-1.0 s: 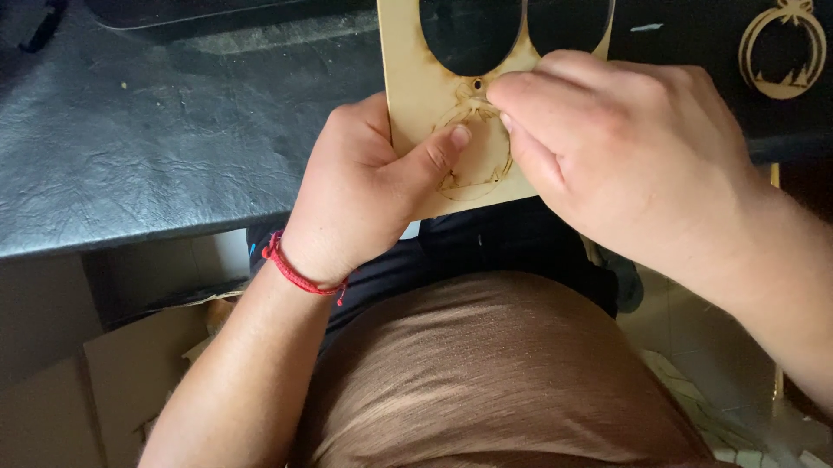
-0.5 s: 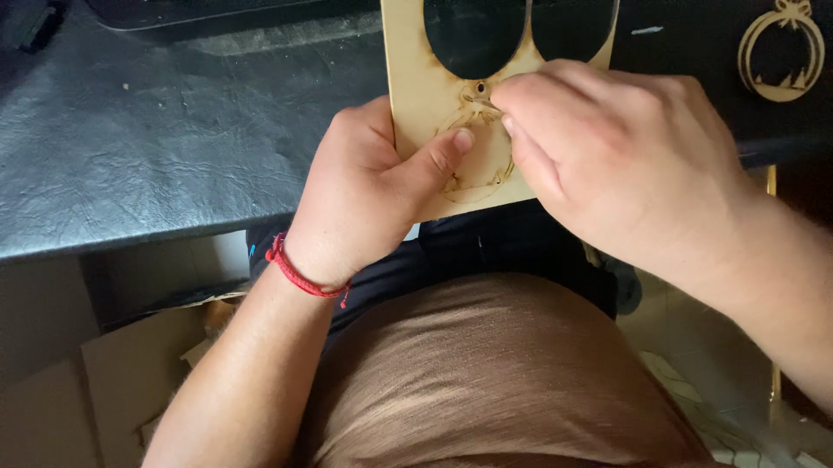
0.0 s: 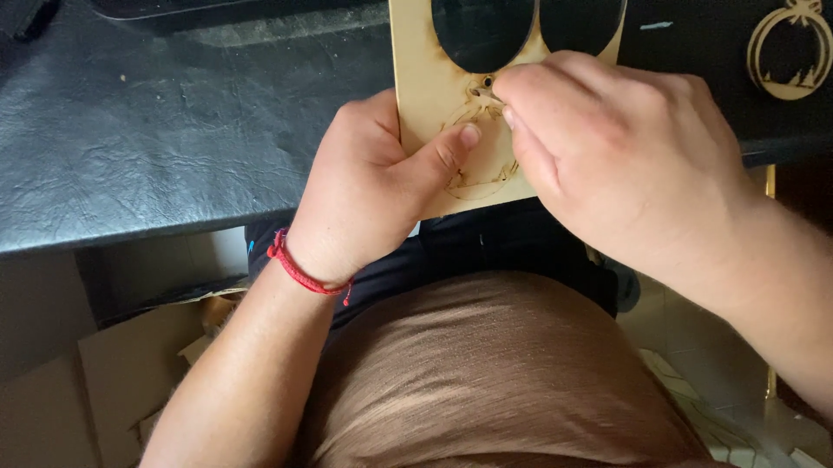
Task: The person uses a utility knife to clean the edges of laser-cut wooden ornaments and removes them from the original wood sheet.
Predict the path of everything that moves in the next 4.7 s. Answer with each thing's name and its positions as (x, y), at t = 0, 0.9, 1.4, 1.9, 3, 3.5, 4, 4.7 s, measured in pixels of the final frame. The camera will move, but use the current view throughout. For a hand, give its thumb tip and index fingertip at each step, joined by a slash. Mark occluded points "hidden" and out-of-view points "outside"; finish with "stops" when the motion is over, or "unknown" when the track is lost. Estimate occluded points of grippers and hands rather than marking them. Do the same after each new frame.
laser-cut wood sheet: (495, 47) outside outside outside (310, 110) (322, 122) (318, 131) (272, 145)
yellow utility knife: (492, 99) (677, 178) (653, 170) (628, 233) (571, 284) (566, 285) (563, 288) (550, 300)
solid round wooden ornament with bow: (480, 143) (488, 145) (481, 143) (482, 135) (477, 230) (484, 235) (494, 251) (482, 242)
left hand: (469, 131)/(463, 135) (464, 136)/(477, 107) (450, 137)/(469, 97) (450, 157)/(457, 115) (478, 272)/(466, 230) (427, 263)/(421, 192) (385, 241)/(403, 213) (391, 260)/(389, 207)
right hand: (529, 103)/(523, 106) (641, 107)/(632, 110) (623, 97)/(620, 98) (609, 165)/(583, 126) (553, 221)/(577, 235) (540, 216)/(534, 212) (548, 215)/(539, 227) (504, 260)/(515, 234)

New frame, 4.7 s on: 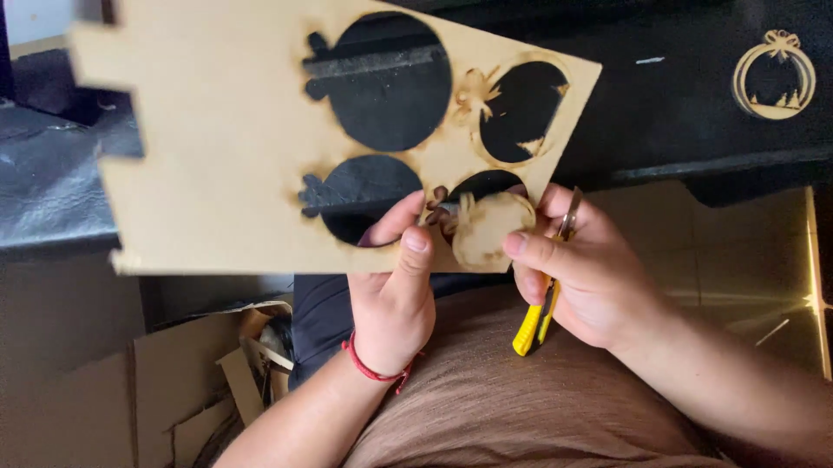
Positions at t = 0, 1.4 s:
laser-cut wood sheet: (332, 146) (217, 181)
yellow utility knife: (549, 277) (677, 204)
solid round wooden ornament with bow: (492, 229) (643, 142)
left hand: (417, 237)/(417, 199) (244, 220)/(261, 276)
right hand: (509, 242)/(520, 223) (674, 139)/(678, 149)

